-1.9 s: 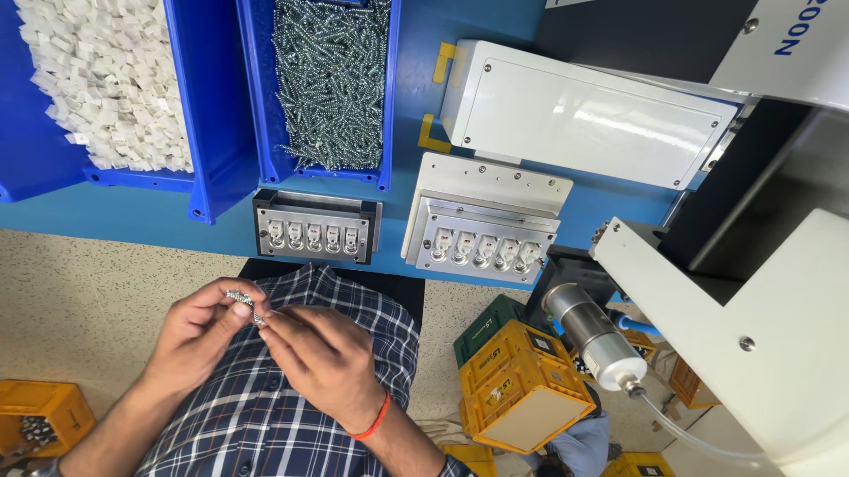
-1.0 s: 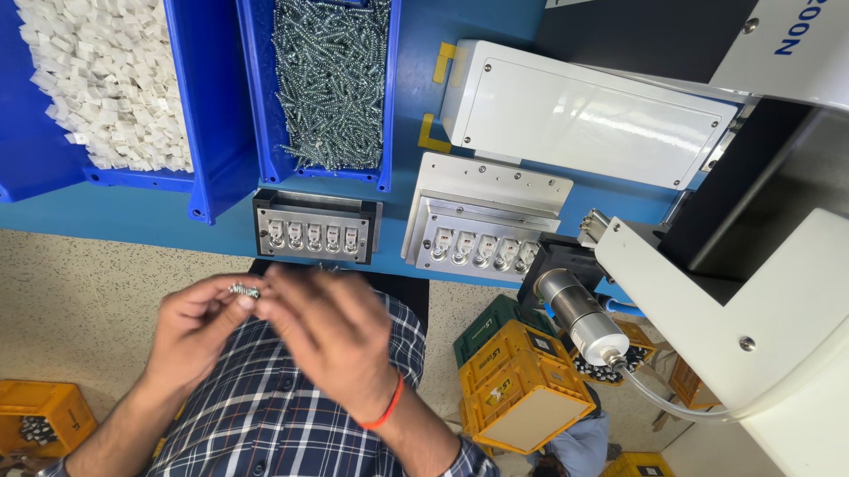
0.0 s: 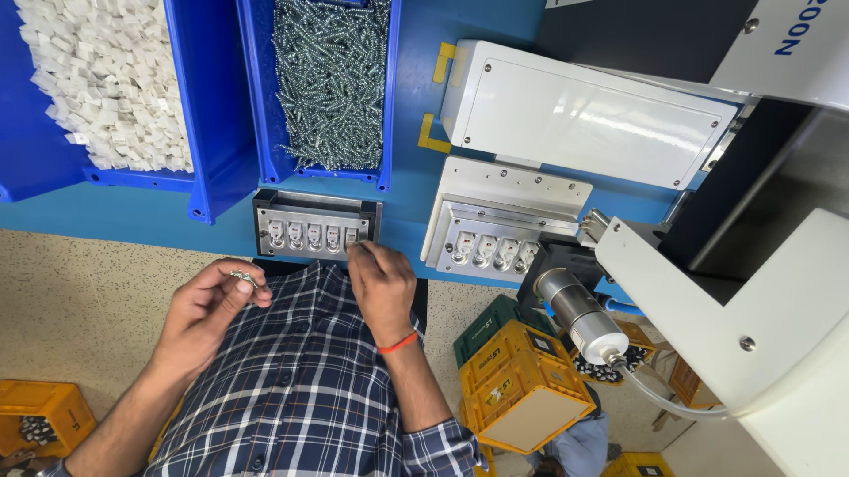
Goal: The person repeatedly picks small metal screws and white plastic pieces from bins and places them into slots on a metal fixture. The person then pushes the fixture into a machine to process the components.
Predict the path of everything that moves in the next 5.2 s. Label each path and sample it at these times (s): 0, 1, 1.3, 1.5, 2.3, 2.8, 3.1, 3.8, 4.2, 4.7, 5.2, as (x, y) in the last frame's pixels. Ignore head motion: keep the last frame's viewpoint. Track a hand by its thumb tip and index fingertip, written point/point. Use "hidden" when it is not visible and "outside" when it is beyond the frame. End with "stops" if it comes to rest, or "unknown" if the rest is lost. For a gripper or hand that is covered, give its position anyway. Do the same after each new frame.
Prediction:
bunch of small metal screws: (244, 278) (276, 289) (282, 291) (280, 293) (283, 283) (247, 252) (236, 264) (255, 276) (238, 268) (256, 281) (254, 286)
left hand: (247, 286)/(261, 277) (271, 304)/(278, 276) (277, 306)/(278, 282) (276, 306)/(276, 281) (279, 296)/(278, 272) (250, 262)/(251, 243) (239, 274)/(237, 255) (255, 288)/(256, 268) (234, 277)/(235, 259) (255, 292)/(258, 268) (246, 290)/(250, 270)
right hand: (351, 253)/(353, 246) (283, 307)/(294, 287) (287, 300)/(297, 291) (290, 299)/(294, 285) (290, 288)/(299, 278) (325, 265)/(331, 258) (330, 247)/(335, 239) (281, 292)/(283, 280) (313, 254)/(315, 244) (276, 290)/(262, 273) (266, 294)/(269, 287)

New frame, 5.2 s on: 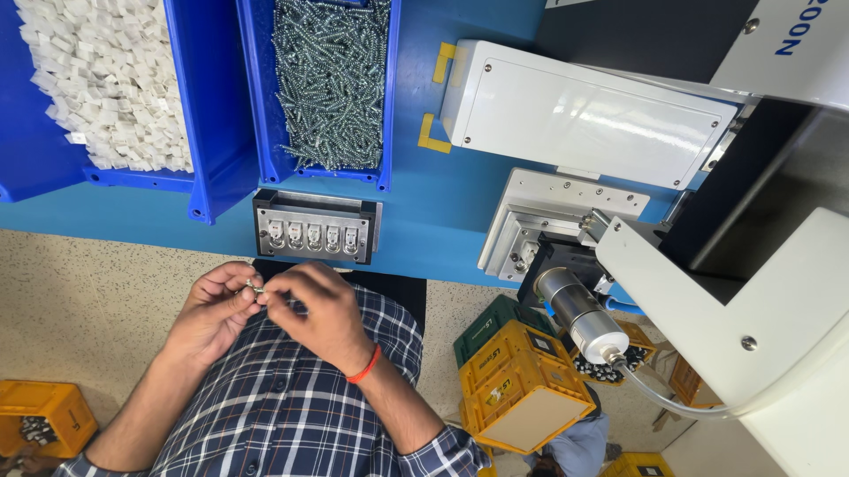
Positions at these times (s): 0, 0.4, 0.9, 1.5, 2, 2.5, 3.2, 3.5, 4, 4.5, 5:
bunch of small metal screws: (255, 288) (263, 278) (243, 276) (219, 268) (231, 275) (239, 280) (188, 275) (164, 273) hidden hidden hidden
left hand: (246, 292)/(250, 272) (256, 285)/(262, 266) (242, 285)/(241, 271) (213, 275)/(214, 249) (232, 286)/(232, 270) (241, 286)/(234, 269) (193, 276)/(189, 273) (187, 272)/(186, 267) (270, 227)/(294, 205) (148, 113)/(126, 60) (85, 57)/(112, 56)
right hand: (266, 296)/(269, 289) (273, 287)/(277, 276) (278, 284)/(276, 276) (293, 255)/(295, 250) (261, 269)/(263, 251) (245, 285)/(247, 274) (265, 265)/(265, 255) (279, 250)/(276, 237) (275, 252)/(280, 250) (299, 272)/(294, 257) (303, 302)/(306, 286)

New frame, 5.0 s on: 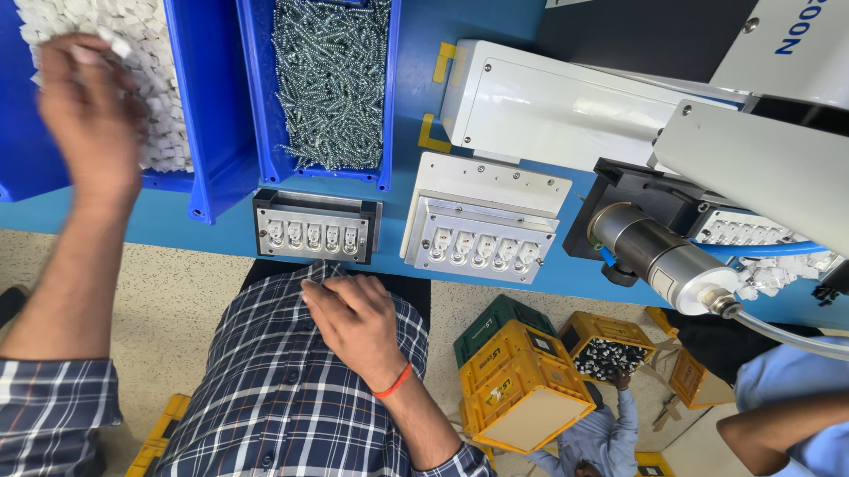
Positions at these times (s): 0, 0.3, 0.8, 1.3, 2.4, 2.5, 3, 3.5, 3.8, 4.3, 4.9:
handful of small white plastic pieces: (106, 48) (96, 90) (121, 241) (230, 332) (248, 288) (247, 286) (244, 280) (258, 281) (271, 272) (285, 273) (253, 270)
left hand: (87, 58)/(114, 57) (57, 69)/(87, 62) (110, 232)/(128, 274) (248, 349)/(262, 347) (243, 285)/(265, 276) (242, 283)/(258, 275) (246, 280)/(262, 274) (249, 275)/(265, 276) (266, 267)/(274, 273) (278, 264)/(305, 259) (246, 267)/(266, 265)
right hand: (303, 301)/(307, 285) (302, 306)/(306, 290) (237, 347)/(245, 305) (249, 348)/(241, 333) (352, 255)/(352, 245) (352, 251)/(354, 241) (350, 246)/(351, 236) (350, 242)/(351, 233) (337, 256)/(343, 242) (339, 255)/(336, 244) (331, 241)/(331, 232)

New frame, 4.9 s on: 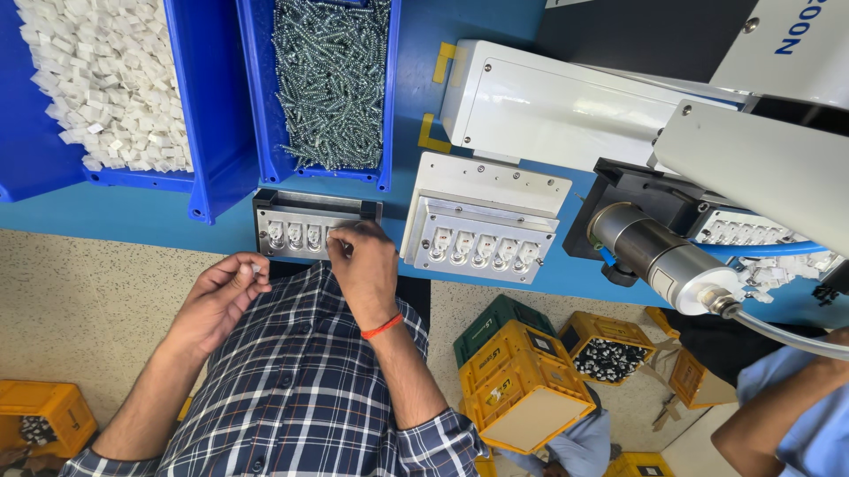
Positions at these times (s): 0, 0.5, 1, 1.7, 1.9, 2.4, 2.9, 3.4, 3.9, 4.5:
handful of small white plastic pieces: (253, 269) (258, 276) (262, 276) (248, 257) (242, 257) (245, 259) (244, 267) (242, 258) (234, 260) hidden
left hand: (247, 266)/(267, 264) (248, 273)/(262, 270) (251, 264)/(263, 263) (241, 258)/(259, 248) (236, 257)/(254, 252) (240, 262)/(257, 253) (258, 269)/(258, 260) (236, 250)/(252, 242) (232, 264)/(247, 246) (240, 276)/(208, 225)
right hand: (332, 240)/(332, 232) (336, 239)/(332, 233) (266, 287)/(271, 265) (309, 238)/(312, 230) (311, 238)/(311, 231) (313, 234)/(312, 231) (268, 272)/(261, 259) (295, 237)/(293, 229) (297, 231)/(293, 232) (230, 263)/(249, 251)

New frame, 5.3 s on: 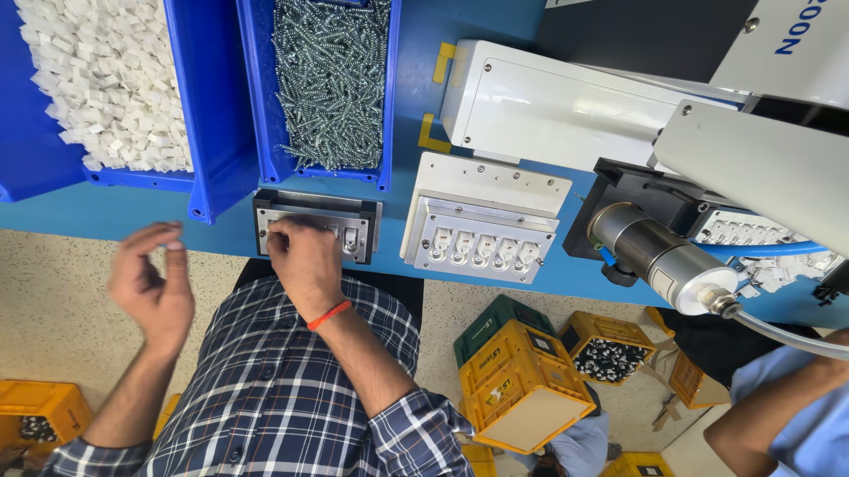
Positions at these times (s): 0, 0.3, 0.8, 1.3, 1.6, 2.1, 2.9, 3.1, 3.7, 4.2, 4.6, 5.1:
metal five-slot fixture plate: (313, 235) (313, 235) (313, 235) (313, 235) (313, 235) (313, 235) (313, 235) (315, 237) (516, 287) hidden hidden hidden
metal five-slot fixture plate: (484, 246) (484, 246) (484, 246) (484, 246) (484, 246) (484, 246) (484, 246) (484, 246) (484, 246) (487, 248) (399, 292) (318, 240)
metal five-slot fixture plate: (748, 232) (748, 232) (748, 232) (748, 232) (748, 232) (748, 232) (748, 232) (748, 232) (748, 232) (748, 232) (748, 236) (535, 287)
bunch of white plastic switch bodies: (349, 238) (349, 238) (268, 236) (310, 241) (252, 248) (248, 258) hidden hidden hidden hidden hidden hidden
left hand: (176, 238)/(175, 234) (243, 249)/(238, 231) (267, 253)/(259, 230) (310, 250)/(312, 227) (266, 251)/(269, 232) (211, 233)/(255, 228) (245, 244)/(233, 222) (329, 230)/(302, 197) (338, 269)/(326, 258) (469, 248)/(492, 219) (352, 291)/(370, 268) (311, 267)/(317, 214)
right hand: (272, 237)/(268, 228) (273, 233)/(271, 227) (298, 242)/(296, 232) (332, 244)/(331, 228) (349, 254)/(349, 239) (285, 284)/(289, 264) (276, 236)/(266, 213) (283, 232)/(273, 205) (504, 299)/(515, 281) (673, 285)/(697, 271) (733, 262)/(765, 223) (517, 305)/(542, 257)

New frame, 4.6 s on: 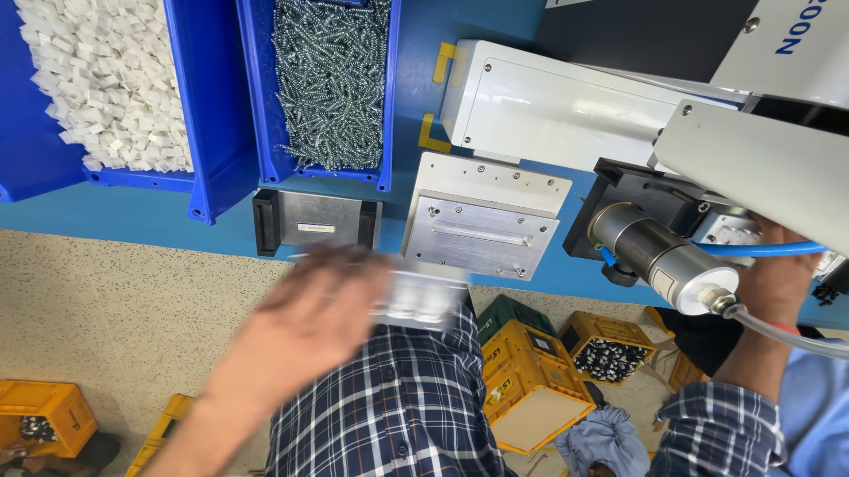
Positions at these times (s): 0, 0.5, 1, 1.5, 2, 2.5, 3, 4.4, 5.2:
metal five-slot fixture plate: (395, 291) (314, 240) (315, 240) (318, 232) stops
metal five-slot fixture plate: (740, 235) (530, 286) (482, 255) (485, 245) stops
bunch of small metal screws: hidden hidden hidden hidden hidden hidden hidden (288, 280) (263, 282)
left hand: (348, 291)/(366, 268) (307, 268)/(313, 215) (312, 263)/(317, 212) (334, 277)/(331, 243) (320, 252)/(320, 232) (347, 163)/(334, 121) (332, 153)/(335, 135) (288, 284)/(277, 277) (259, 286)/(257, 276)
right hand: (726, 261)/(757, 223) (512, 304)/(537, 256) (473, 278)/(486, 214) (623, 213)/(677, 196) (708, 151)/(750, 140) (584, 275)/(612, 262) (503, 307)/(509, 297) (360, 354)/(370, 331) (338, 278)/(342, 274)

